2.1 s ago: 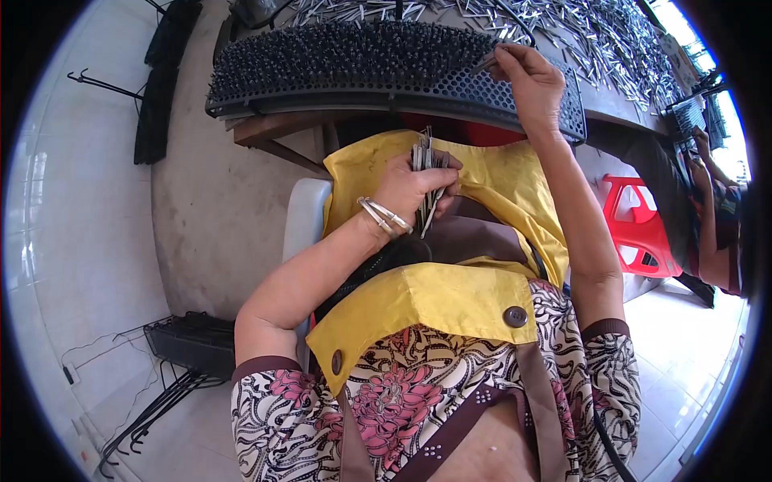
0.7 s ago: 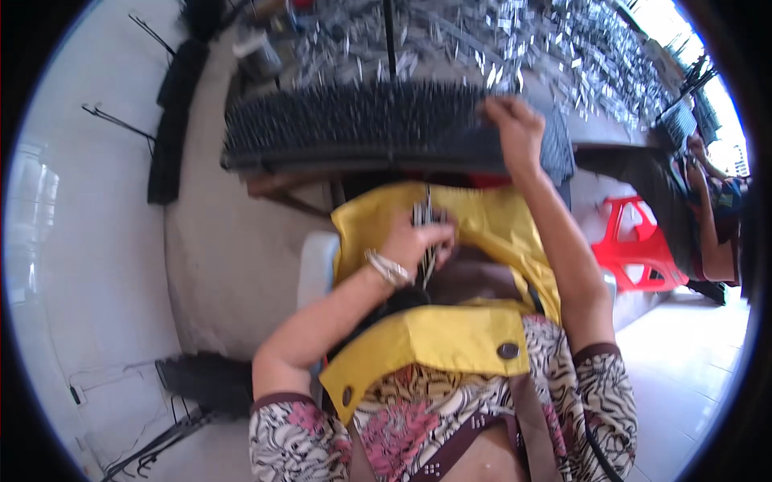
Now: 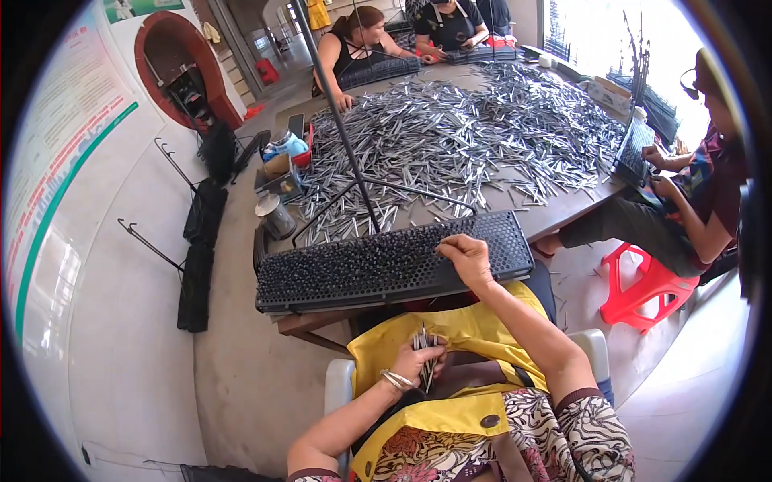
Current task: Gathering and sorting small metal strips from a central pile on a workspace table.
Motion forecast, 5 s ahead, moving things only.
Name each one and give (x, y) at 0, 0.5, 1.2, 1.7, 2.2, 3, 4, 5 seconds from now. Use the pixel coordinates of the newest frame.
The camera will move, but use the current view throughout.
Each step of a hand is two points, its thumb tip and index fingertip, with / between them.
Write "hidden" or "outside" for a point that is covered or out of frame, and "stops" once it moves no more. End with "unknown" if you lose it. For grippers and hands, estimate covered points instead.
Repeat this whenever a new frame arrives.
bundle of metal strips: (425, 358) (427, 360) (429, 359) (427, 359) (422, 356) (415, 361) (418, 311) (435, 301)
left hand: (442, 349)/(444, 342) (446, 354)/(447, 348) (447, 355)/(448, 349) (446, 355)/(447, 349) (439, 350)/(441, 346) (425, 341)/(429, 342) (435, 301)/(422, 281) (454, 299)/(432, 285)
right hand: (443, 246)/(442, 244) (430, 257)/(432, 254) (433, 257)/(437, 255) (429, 251)/(435, 250) (410, 299)/(417, 292) (426, 338)/(424, 329) (453, 301)/(428, 317) (456, 304)/(431, 310)

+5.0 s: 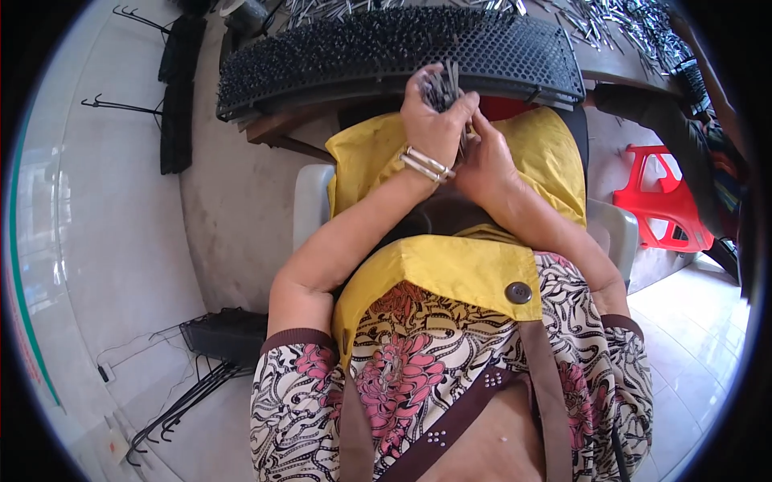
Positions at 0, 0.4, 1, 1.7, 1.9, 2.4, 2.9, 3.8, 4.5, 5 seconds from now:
bundle of metal strips: (444, 96) (460, 117) (420, 107) (447, 161) (432, 157) (413, 143) (424, 150) (414, 145) stops
thin metal strip: hidden hidden hidden hidden (481, 109) (440, 136) (448, 162) hidden hidden hidden
left hand: (472, 98)/(443, 75) (489, 127)/(471, 106) (445, 111)/(440, 109) (462, 188)/(459, 177) (454, 172)/(453, 161) (433, 140)/(437, 129) (446, 153)/(447, 143) (437, 141)/(436, 135) stops
right hand: (472, 108)/(436, 109) (481, 116)/(460, 108) (466, 120)/(445, 137) (456, 124)/(447, 120) (490, 97)/(483, 93) (453, 172)/(441, 156) (467, 135)/(464, 131) (462, 29)/(461, 22) (470, 40)/(469, 28) (472, 29)/(470, 21)

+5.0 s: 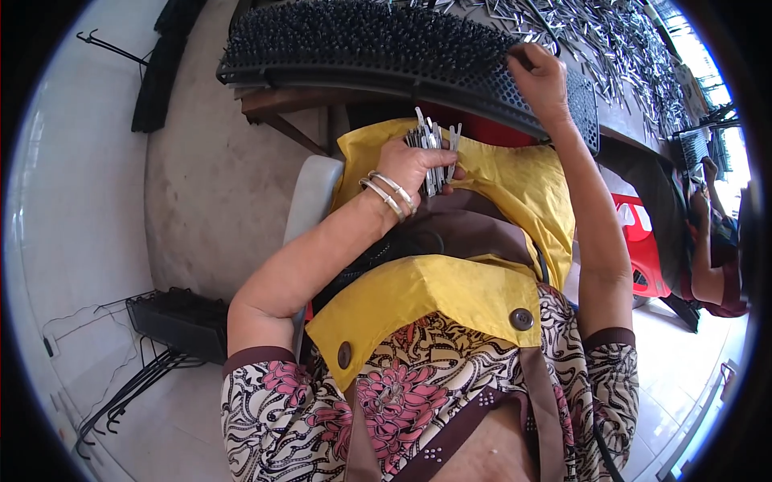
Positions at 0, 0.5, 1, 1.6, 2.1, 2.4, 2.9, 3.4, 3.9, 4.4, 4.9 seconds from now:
thin metal strip: (457, 141) (458, 141) (471, 152) (493, 70) hidden hidden hidden hidden hidden hidden hidden
thin metal strip: hidden hidden (457, 142) (461, 146) (467, 145) (512, 72) hidden hidden hidden hidden hidden
thin metal strip: hidden hidden hidden hidden hidden hidden hidden hidden (458, 165) (470, 161) (498, 65)
right hand: (510, 58)/(511, 50) (508, 72)/(509, 65) (488, 127)/(487, 119) (502, 60)/(503, 51) (470, 142)/(469, 132) (520, 71)/(523, 65) (479, 65)/(479, 54) (467, 143)/(466, 142) (474, 142)/(471, 138) (480, 143)/(480, 134) (509, 57)/(512, 48)

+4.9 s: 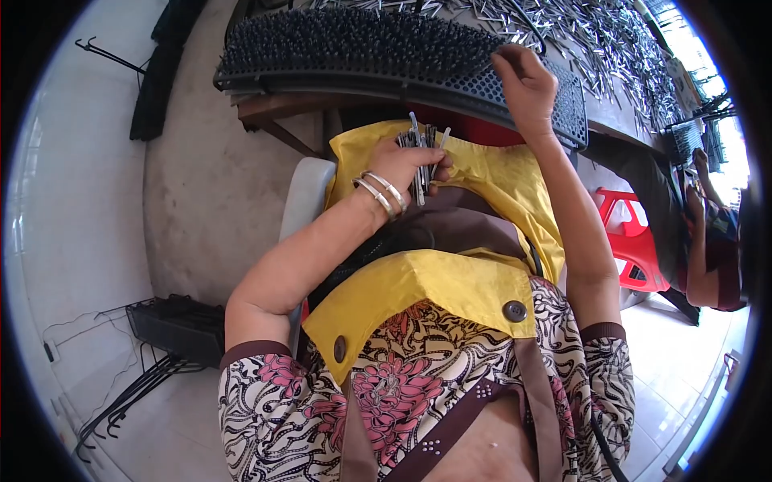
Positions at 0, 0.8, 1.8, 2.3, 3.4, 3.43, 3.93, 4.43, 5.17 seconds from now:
bundle of metal strips: (419, 157) (419, 156) (420, 159) (417, 161) (436, 194) (439, 195) (448, 193) (440, 182) (459, 164)
thin metal strip: (443, 141) (468, 109) hidden hidden hidden hidden hidden hidden hidden
thin metal strip: hidden hidden hidden hidden hidden hidden hidden (454, 152) (524, 106)
left hand: (438, 152)/(439, 152) (440, 146)/(441, 144) (444, 149)/(443, 146) (439, 151)/(438, 144) (453, 198)/(456, 192) (456, 199)/(458, 194) (461, 206)/(465, 199) (463, 187)/(466, 185) (481, 167)/(479, 169)
right hand: (495, 57)/(499, 48) (484, 91)/(484, 87) (457, 130)/(457, 119) (495, 59)/(498, 53) (502, 97)/(502, 91) (505, 91)/(506, 84) (468, 70)/(467, 61) (468, 147)/(466, 138) (542, 102)/(542, 93)

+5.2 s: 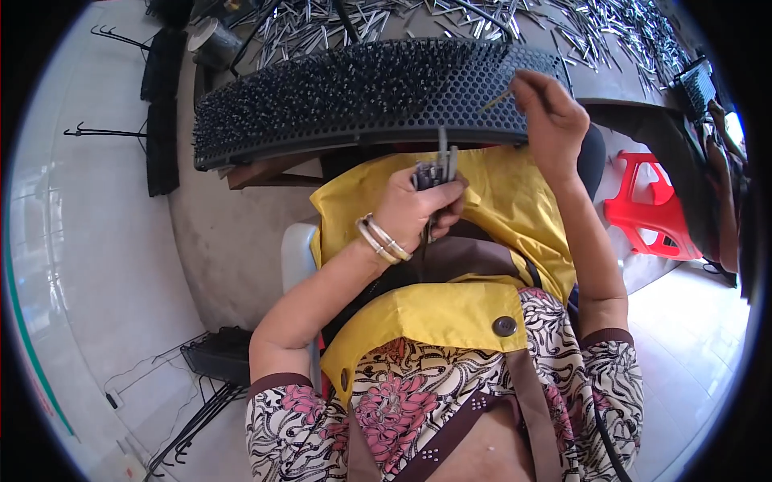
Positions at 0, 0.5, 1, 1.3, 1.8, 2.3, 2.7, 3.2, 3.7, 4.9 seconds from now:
bundle of metal strips: (433, 187) (463, 190) (466, 185) (470, 178) (460, 194) (465, 183) (465, 194) (462, 190) (460, 192) (475, 194)
thin metal strip: (495, 101) (496, 52) hidden hidden hidden hidden hidden hidden hidden hidden
thin metal strip: hidden hidden (493, 164) (499, 159) (491, 46) hidden hidden hidden hidden hidden
thin metal strip: hidden hidden hidden hidden hidden (484, 152) (515, 103) hidden hidden hidden
left hand: (455, 184)/(455, 186) (488, 187)/(484, 193) (490, 177)/(489, 182) (491, 167)/(496, 171) (480, 175)/(481, 180) (489, 170)/(488, 175) (485, 171)/(487, 176) (483, 182)/(480, 181) (481, 189)/(476, 178) (503, 184)/(509, 184)
right hand: (513, 91)/(511, 81) (514, 42)/(517, 33) (505, 103)/(503, 85) (510, 145)/(508, 135) (500, 47)/(503, 40) (493, 108)/(492, 94) (528, 89)/(528, 83) (495, 71)/(491, 59) (487, 148)/(487, 136) (510, 165)/(513, 158)

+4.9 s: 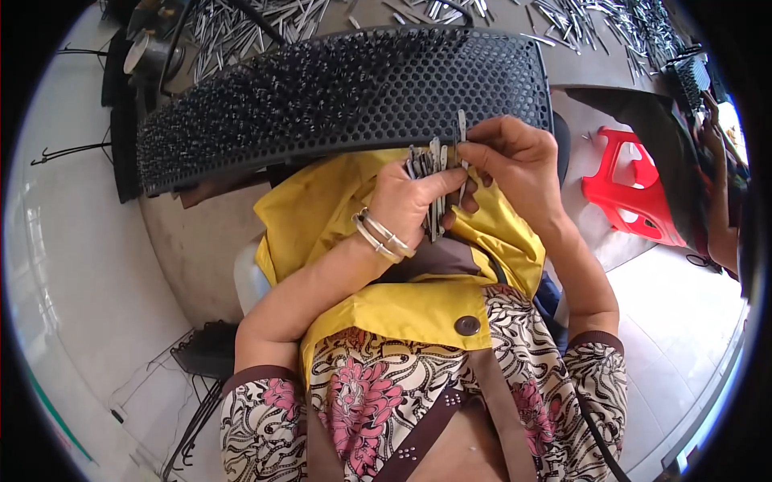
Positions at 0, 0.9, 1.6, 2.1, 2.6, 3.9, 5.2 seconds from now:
bundle of metal strips: (428, 183) (423, 179) (423, 167) (422, 178) (427, 174) (423, 176) (419, 191)
thin metal strip: (463, 142) (471, 39) hidden hidden hidden hidden hidden
thin metal strip: hidden (457, 150) (450, 131) (441, 24) hidden hidden hidden
left hand: (459, 172)/(467, 170) (449, 163)/(447, 166) (446, 149)/(448, 150) (439, 157)/(445, 157) (448, 154)/(457, 152) (442, 167)/(440, 167) (442, 175)/(445, 171)
right hand: (467, 150)/(470, 142) (499, 29)/(499, 16) (459, 125)/(455, 112) (452, 24)/(457, 14) (451, 107)/(449, 95) (437, 129)/(445, 112) (462, 148)/(458, 140)

